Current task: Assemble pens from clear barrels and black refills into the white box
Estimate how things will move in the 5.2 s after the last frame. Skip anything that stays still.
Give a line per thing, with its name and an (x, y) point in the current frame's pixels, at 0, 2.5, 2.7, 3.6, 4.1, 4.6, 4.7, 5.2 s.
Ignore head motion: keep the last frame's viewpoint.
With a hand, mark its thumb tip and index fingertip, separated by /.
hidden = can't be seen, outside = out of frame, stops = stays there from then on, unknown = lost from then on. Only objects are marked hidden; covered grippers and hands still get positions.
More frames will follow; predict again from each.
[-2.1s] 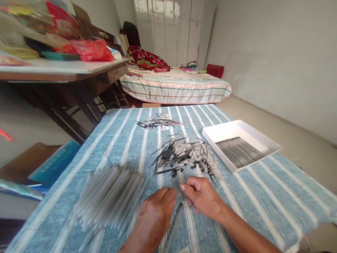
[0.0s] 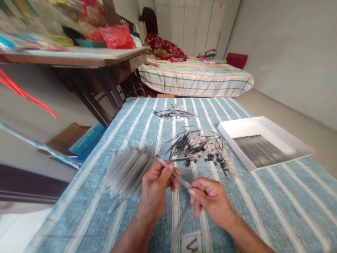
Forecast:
left hand: (173, 165)/(174, 168) (150, 166)/(151, 167) unknown
right hand: (189, 191)/(192, 199) (266, 149)/(267, 152) (256, 151)/(256, 153) (216, 159)/(219, 163) (213, 159)/(216, 160) (217, 165)/(216, 166) (217, 165)/(216, 167) (205, 173)/(208, 173)

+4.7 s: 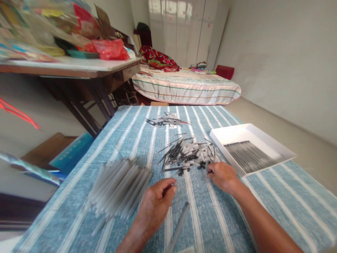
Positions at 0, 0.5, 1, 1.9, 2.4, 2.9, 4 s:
clear pen barrel: (172, 186) (173, 188) (173, 188) (171, 187) (171, 186) (175, 192) (174, 188)
black pen refill: (175, 169) (175, 169) (175, 169) (183, 167) (198, 175) (196, 180) hidden
small black pen tip: hidden (200, 180) (192, 182) stops
left hand: (176, 187)/(179, 183) (178, 190)/(182, 187) (178, 190)/(180, 186) (175, 189)/(178, 188) (176, 188)/(178, 184) (180, 195)/(184, 195) (179, 193)/(183, 180)
right hand: (211, 173)/(211, 175) (199, 182)/(202, 182) (194, 183)/(193, 186) (198, 167)/(197, 172) (216, 170)/(216, 175) (215, 171)/(216, 178) (195, 182)/(194, 185)

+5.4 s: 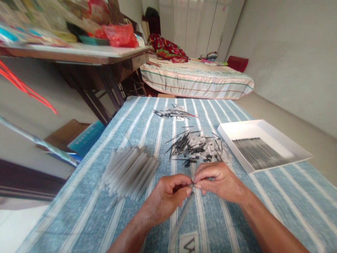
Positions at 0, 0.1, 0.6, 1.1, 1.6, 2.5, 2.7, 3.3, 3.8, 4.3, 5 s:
clear pen barrel: (186, 186) (187, 186) (188, 186) (188, 185) (189, 185) (187, 186) (188, 186) (177, 172) (170, 171) (168, 170) (167, 170)
left hand: (193, 191)/(195, 195) (192, 191)/(194, 196) (191, 190)/(193, 195) (190, 189)/(192, 194) (192, 190)/(193, 194) (188, 190)/(189, 196) (186, 188)/(189, 197) (181, 174)/(177, 179) (174, 166)/(173, 171) (171, 164)/(170, 170) (170, 163)/(170, 170)
right hand: (194, 187)/(195, 189) (194, 187)/(195, 190) (193, 183)/(199, 193) (192, 183)/(199, 192) (194, 181)/(200, 192) (195, 180)/(202, 193) (196, 178)/(204, 192) (208, 162)/(205, 164) (208, 161)/(207, 165) (207, 162)/(207, 164) (201, 163)/(200, 163)

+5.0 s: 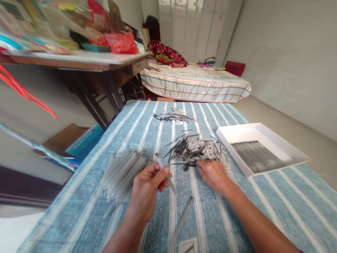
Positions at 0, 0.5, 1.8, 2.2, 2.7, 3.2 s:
clear pen barrel: (166, 174) (166, 175) (168, 175) (168, 176) (171, 177) (173, 177)
left hand: (169, 168)/(169, 175) (169, 168)/(169, 175) (166, 167)/(165, 170) (165, 167)/(163, 170) (169, 169)/(168, 172) (173, 170)/(173, 173)
right hand: (200, 167)/(199, 167) (194, 162)/(194, 163) (187, 195)/(191, 194) (187, 192)/(191, 192) (185, 193)/(187, 188) (187, 191)/(188, 190)

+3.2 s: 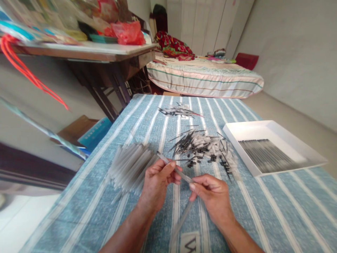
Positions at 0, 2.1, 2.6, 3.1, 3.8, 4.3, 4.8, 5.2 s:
clear pen barrel: (177, 171) (267, 149) hidden hidden hidden hidden hidden hidden
clear pen barrel: hidden hidden hidden (153, 161) (178, 163) (183, 170) (177, 165) (170, 163)
right hand: (190, 185)/(191, 184) (271, 151)/(269, 153) unknown

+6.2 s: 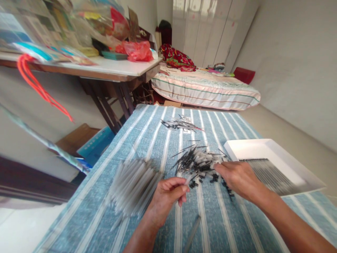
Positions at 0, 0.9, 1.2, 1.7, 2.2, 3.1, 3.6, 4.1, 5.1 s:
clear pen barrel: (184, 184) (186, 193) (186, 193) (189, 186) (188, 188) (191, 190) (191, 192) (192, 193) (194, 196)
black pen refill: (203, 171) (201, 182) (201, 182) (200, 174) hidden hidden hidden hidden hidden
small black pen tip: hidden hidden hidden hidden hidden (205, 178) (200, 183) (199, 185) hidden
left hand: (189, 188)/(190, 187) (190, 199)/(191, 205) (190, 199)/(191, 202) (190, 193)/(192, 193) (192, 194)/(193, 192) (193, 196)/(197, 183) (194, 197)/(199, 186) (194, 197)/(199, 187) (195, 202)/(202, 195)
right hand: (225, 170)/(220, 174) (216, 175)/(217, 181) (216, 177)/(215, 180) (208, 181)/(201, 174) (204, 181)/(198, 172) (208, 177)/(206, 176) (202, 183)/(201, 181) (201, 187)/(199, 184) (202, 190)/(207, 202)

